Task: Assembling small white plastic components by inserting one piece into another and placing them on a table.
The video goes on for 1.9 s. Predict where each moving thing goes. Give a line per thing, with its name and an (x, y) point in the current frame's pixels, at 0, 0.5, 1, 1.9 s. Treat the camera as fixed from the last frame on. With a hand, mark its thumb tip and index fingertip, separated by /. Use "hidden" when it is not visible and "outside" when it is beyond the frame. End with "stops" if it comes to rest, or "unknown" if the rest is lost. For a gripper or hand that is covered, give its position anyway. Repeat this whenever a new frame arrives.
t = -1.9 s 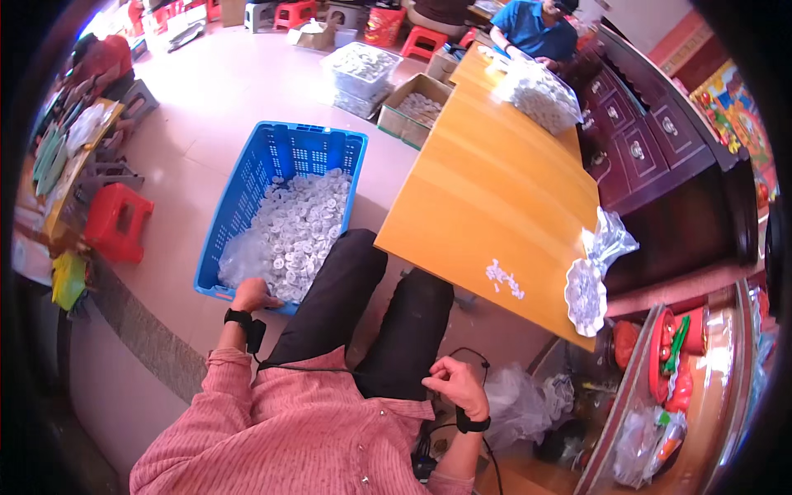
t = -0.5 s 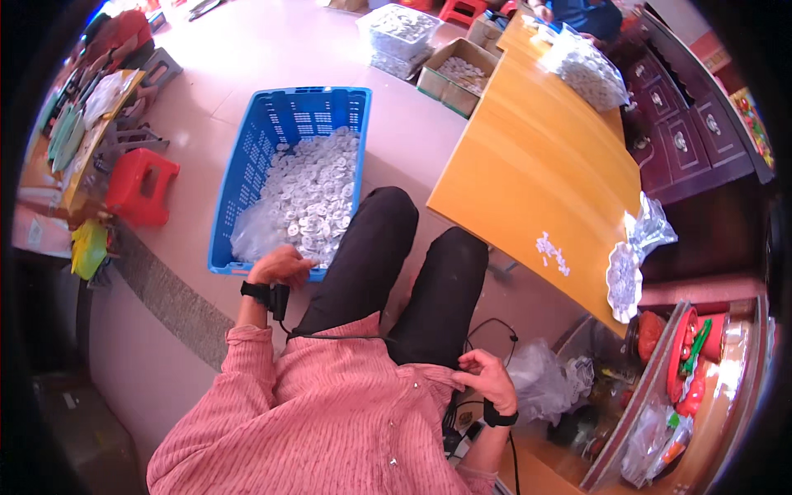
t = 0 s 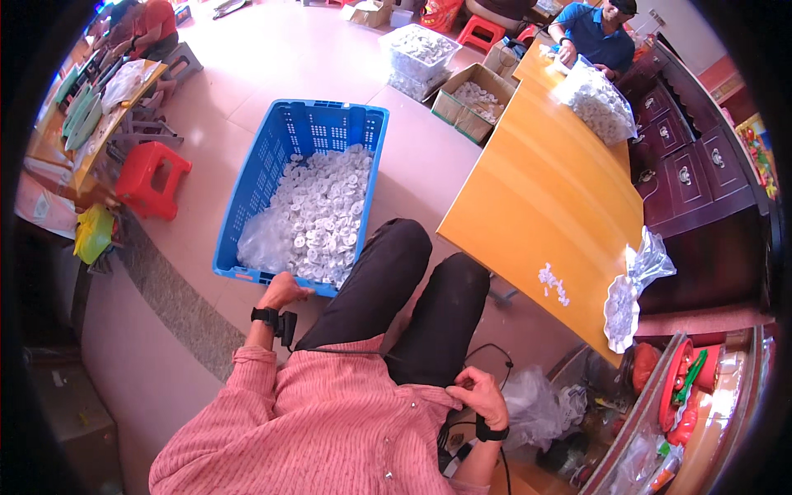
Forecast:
blue plastic crate: (306, 196) (302, 176) (305, 169) (305, 169)
left hand: (311, 292)/(300, 297) (282, 261)/(268, 266) (353, 226)/(350, 216) (429, 215)/(430, 219)
right hand: (449, 389)/(457, 385) (446, 386)/(457, 380) (446, 418)/(444, 415) (425, 464)/(425, 455)

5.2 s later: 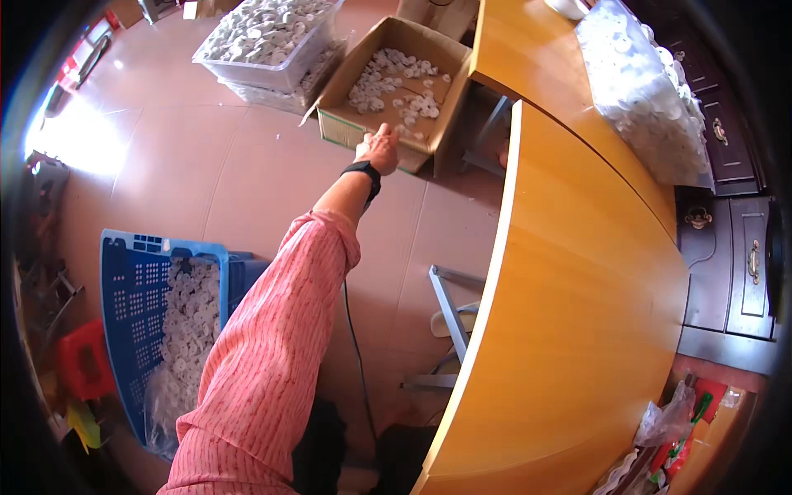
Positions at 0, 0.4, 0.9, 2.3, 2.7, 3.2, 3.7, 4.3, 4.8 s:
open cardboard box: (394, 94) (367, 186) (357, 188) (120, 169) hidden (763, 200) hidden (704, 460) hidden
batch of round white plastic parts: (394, 87) (359, 183) (352, 193) (144, 182) hidden (675, 302) (662, 385) (602, 433) (597, 393)
left hand: (387, 160)/(389, 136) (346, 242)/(332, 251) (337, 246)/(335, 242) (107, 325)/(107, 302) (72, 427)/(47, 375) unknown
right hand: outside/(406, 485) outside outside outside outside outside outside stops

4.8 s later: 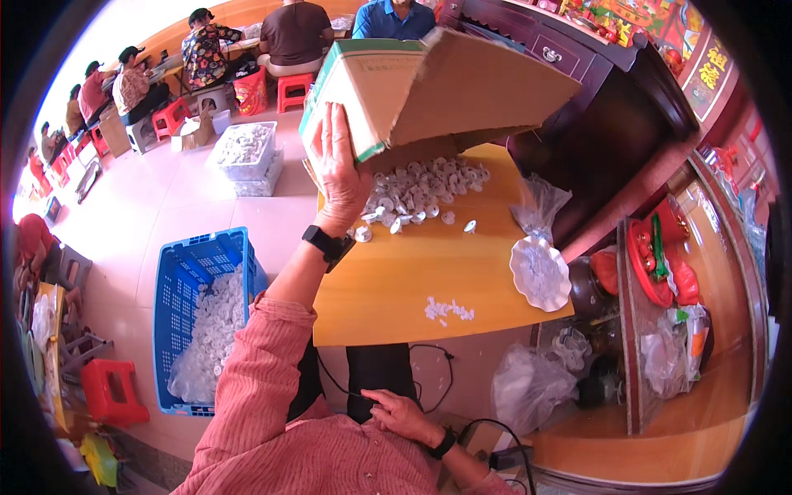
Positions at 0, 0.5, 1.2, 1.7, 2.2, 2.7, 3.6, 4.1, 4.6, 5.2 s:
open cardboard box: (427, 105) (390, 92) (367, 93) (275, 116) (261, 165) (255, 173) (271, 171) (303, 226) (287, 204) (303, 207)
left hand: (355, 151)/(337, 105) (320, 135)/(287, 102) (287, 138)/(272, 126) (238, 182)/(240, 180) (249, 222)/(248, 227) (224, 223)/(227, 230) (265, 205)/(249, 207) (309, 260)/(305, 264) (310, 243)/(296, 228) (332, 250)/(314, 239)
right hand: (375, 409)/(364, 392) (377, 410)/(367, 393) (379, 411)/(370, 393) (382, 409)/(372, 391) (383, 408)/(376, 392) (388, 408)/(380, 393) (388, 407)/(381, 394) (394, 408)/(389, 400) unknown

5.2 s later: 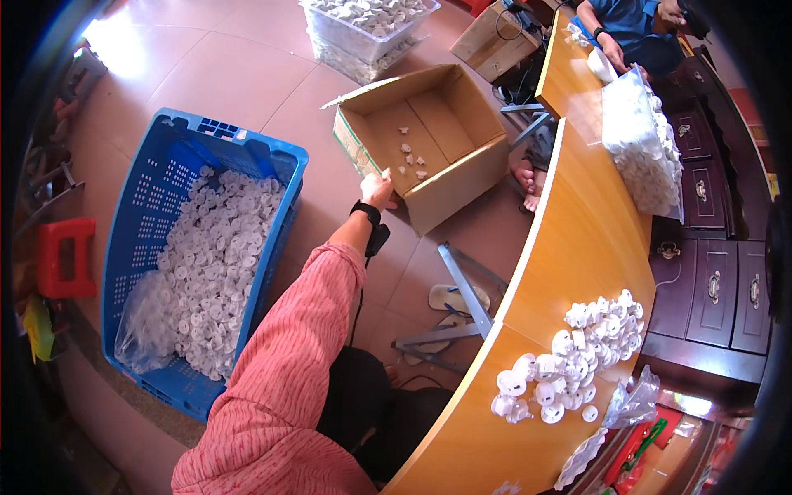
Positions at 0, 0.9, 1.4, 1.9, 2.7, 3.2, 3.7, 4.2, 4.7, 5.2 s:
blue plastic crate: (207, 260) (207, 260) (207, 260) (207, 260) (207, 264) (222, 253) (244, 262) (249, 272) (261, 364) (261, 364)
open cardboard box: (421, 146) (467, 162) (486, 140) stops
left hand: (417, 215)/(404, 183) (442, 195)/(428, 202) (478, 184)/(475, 177) (508, 168)/(506, 171) (275, 300)/(267, 289) (290, 294)/(287, 290) (328, 297)/(322, 289) (328, 322)/(319, 311) (482, 375)/(491, 307) (506, 389)/(546, 330)

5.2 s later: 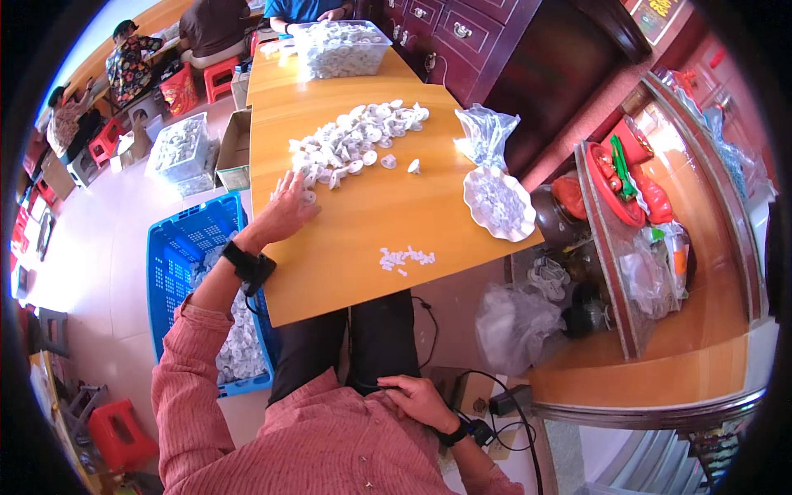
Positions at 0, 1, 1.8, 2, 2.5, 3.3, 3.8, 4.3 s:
handful of small white plastic pins: hidden hidden hidden (506, 210) (510, 205) (476, 238) (479, 242) (469, 244)
left hand: (315, 209)/(296, 170) (326, 291)/(320, 272) (337, 291)/(337, 279) stops
right hand: (389, 392)/(381, 381) (477, 264)/(476, 253) (497, 218)/(511, 206) (500, 212)/(510, 203) (505, 206)/(509, 201) (479, 234)/(477, 229) (488, 238)/(487, 235) (472, 237)/(469, 234)

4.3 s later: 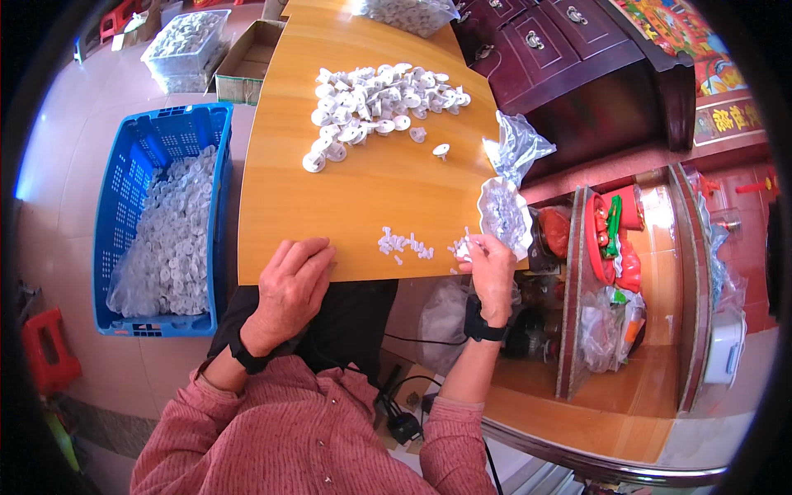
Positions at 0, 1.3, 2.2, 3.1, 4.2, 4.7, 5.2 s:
right hand: (470, 243)/(467, 238) (479, 229)/(482, 220) (469, 263)/(466, 255) (480, 273)/(475, 259) (465, 268)/(459, 245) (464, 266)/(458, 243) (463, 270)/(457, 250)

